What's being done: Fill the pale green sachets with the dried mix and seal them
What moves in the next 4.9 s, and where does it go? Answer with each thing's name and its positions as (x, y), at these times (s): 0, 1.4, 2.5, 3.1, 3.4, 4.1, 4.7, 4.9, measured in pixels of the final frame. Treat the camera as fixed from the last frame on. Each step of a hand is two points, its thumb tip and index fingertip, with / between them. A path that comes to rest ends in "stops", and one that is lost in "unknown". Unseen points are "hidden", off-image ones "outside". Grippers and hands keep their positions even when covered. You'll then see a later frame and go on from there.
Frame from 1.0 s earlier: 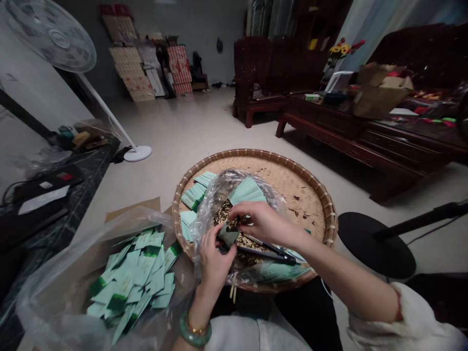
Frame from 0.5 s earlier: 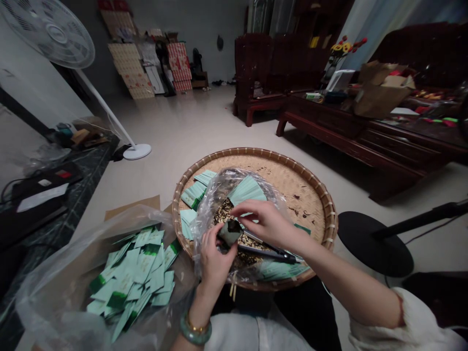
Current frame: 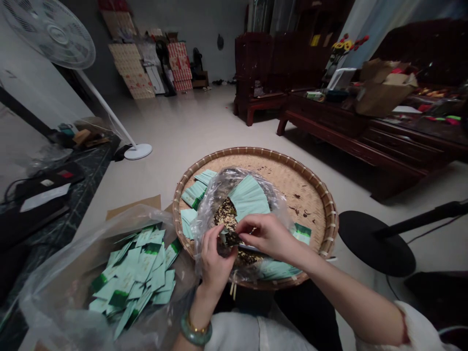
pale green sachet: (227, 240) (248, 235) (240, 247) (240, 246) (227, 237) (235, 240) (243, 245) (243, 247)
black handheld heat sealer: (252, 249) (252, 249) (252, 249) (252, 249) (252, 249) (270, 228) (261, 224) (260, 225)
left hand: (232, 241)/(224, 226) (237, 244)/(234, 251) (232, 238)/(232, 237) (246, 252)/(243, 249) (234, 243)/(233, 237) (241, 247)/(237, 240) (239, 246)/(242, 250) (237, 245)/(240, 252)
right hand: (242, 236)/(237, 237) (256, 217)/(255, 214) (241, 225)/(246, 232) (239, 226)/(252, 236) (248, 232)/(248, 229) (264, 239)/(260, 221) (255, 230)/(252, 223) (254, 231)/(251, 224)

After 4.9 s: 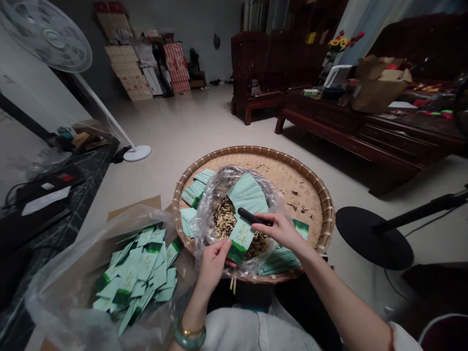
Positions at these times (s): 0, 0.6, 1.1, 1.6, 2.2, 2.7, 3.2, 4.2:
pale green sachet: (240, 241) (239, 242) (238, 242) (221, 229) (247, 252) (155, 275) stops
black handheld heat sealer: (257, 220) (256, 224) (256, 225) (255, 235) (256, 245) stops
left hand: (235, 240)/(239, 247) (231, 240)/(234, 249) (231, 241)/(235, 247) (213, 235)/(215, 239) (237, 246)/(242, 249) (169, 246)/(182, 227) (238, 243)/(235, 234) (236, 243)/(235, 239)
right hand: (251, 226)/(249, 220) (253, 229)/(248, 227) (251, 231)/(248, 228) (256, 246)/(252, 232) (248, 225)/(256, 237) (260, 214)/(258, 201) (259, 222)/(251, 227) (254, 230)/(248, 216)

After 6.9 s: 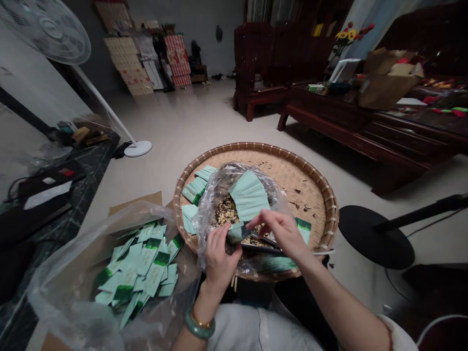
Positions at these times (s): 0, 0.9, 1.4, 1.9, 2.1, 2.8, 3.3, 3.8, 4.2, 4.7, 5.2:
pale green sachet: (235, 234) (230, 237) (225, 235) (228, 224) (230, 225) (230, 226) (225, 231) (227, 240) (235, 228) (234, 228) (232, 238)
left hand: (234, 241)/(232, 224) (229, 242)/(223, 226) (226, 239)/(218, 224) (228, 232)/(222, 217) (230, 231)/(224, 216) (231, 232)/(224, 215) (231, 233)/(222, 218) (234, 239)/(221, 222) (235, 235)/(226, 217) (239, 239)/(234, 230) (229, 230)/(229, 230)
right hand: (260, 210)/(252, 226) (224, 223)/(215, 215) (229, 215)/(225, 212) (237, 209)/(236, 204) (238, 214)/(233, 211) (239, 219)/(224, 217) (239, 238)/(233, 228) (248, 243)/(243, 217) (245, 219)/(244, 222) (249, 205)/(245, 194) (234, 226)/(240, 229)

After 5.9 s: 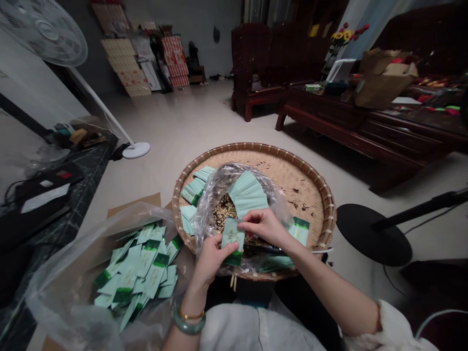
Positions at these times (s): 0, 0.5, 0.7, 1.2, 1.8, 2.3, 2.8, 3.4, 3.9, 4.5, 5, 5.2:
pale green sachet: (233, 241) (229, 234) (226, 234) (233, 225) (229, 230) (228, 229) (223, 230) (223, 229) (223, 228) stops
left hand: (241, 243)/(239, 240) (234, 240)/(233, 233) (233, 238)/(232, 232) (233, 235)/(227, 215) (238, 233)/(228, 221) (227, 235)/(223, 222) stops
right hand: (236, 225)/(241, 228) (242, 232)/(233, 223) (242, 233)/(231, 227) (239, 218)/(242, 223) (235, 233)/(232, 235) (240, 203)/(236, 211) (227, 209)/(221, 211) (227, 213)/(221, 210) (229, 208)/(224, 207) (246, 209)/(243, 207) (243, 221)/(231, 222) (242, 221)/(232, 222)

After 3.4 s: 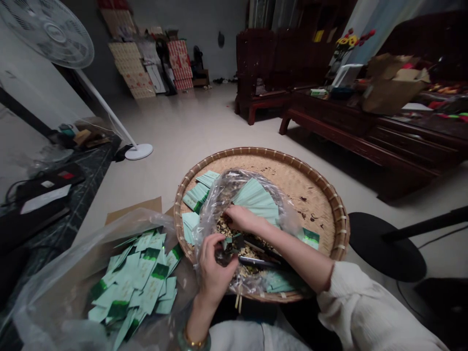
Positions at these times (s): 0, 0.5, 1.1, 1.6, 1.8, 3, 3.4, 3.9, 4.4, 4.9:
pale green sachet: (228, 245) (229, 244) (233, 239) (232, 242) (232, 243) (229, 252) (230, 256) (238, 241) (240, 239) (246, 252)
left hand: (229, 251)/(226, 238) (229, 250)/(224, 237) (232, 248)/(226, 234) (232, 249)/(228, 236) (232, 250)/(228, 236) (233, 255)/(227, 239) (236, 257)/(228, 242) (239, 245)/(228, 230) (246, 251)/(239, 239) (245, 248)/(242, 242)
right hand: (231, 224)/(225, 220) (234, 219)/(229, 217) (256, 226)/(252, 223) (252, 239)/(239, 240) (251, 238)/(239, 240) (257, 234)/(255, 231) (255, 224)/(249, 222) (243, 240)/(238, 233) (250, 235)/(246, 221) (252, 233)/(258, 248)

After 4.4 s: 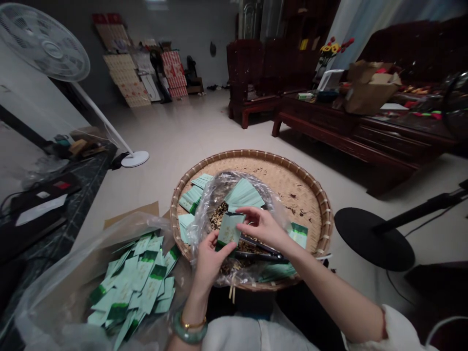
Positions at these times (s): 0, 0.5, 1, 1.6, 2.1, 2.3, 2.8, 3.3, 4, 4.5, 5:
pale green sachet: (230, 231) (234, 242) (236, 249) (240, 258) (234, 249) (231, 249) (236, 252) (236, 253) (237, 249) stops
black handheld heat sealer: (261, 252) (261, 252) (261, 252) (261, 252) (258, 249) (253, 249) (264, 231) (251, 228) (254, 229) stops
left hand: (235, 242)/(229, 232) (233, 238)/(232, 234) (232, 237)/(232, 241) (242, 242)/(243, 242) (242, 244)/(241, 241) (241, 245)/(240, 241) (246, 250)/(242, 248) (245, 252)/(243, 249) (243, 248)/(244, 249) (242, 248)/(242, 250) (241, 249)/(240, 251)
right hand: (237, 227)/(235, 215) (238, 224)/(245, 237) (235, 235)/(245, 242) (240, 235)/(246, 242) (252, 253)/(249, 238) (258, 263)/(250, 241) (269, 247)/(262, 226) (253, 238)/(248, 230) (256, 239)/(253, 229) stops

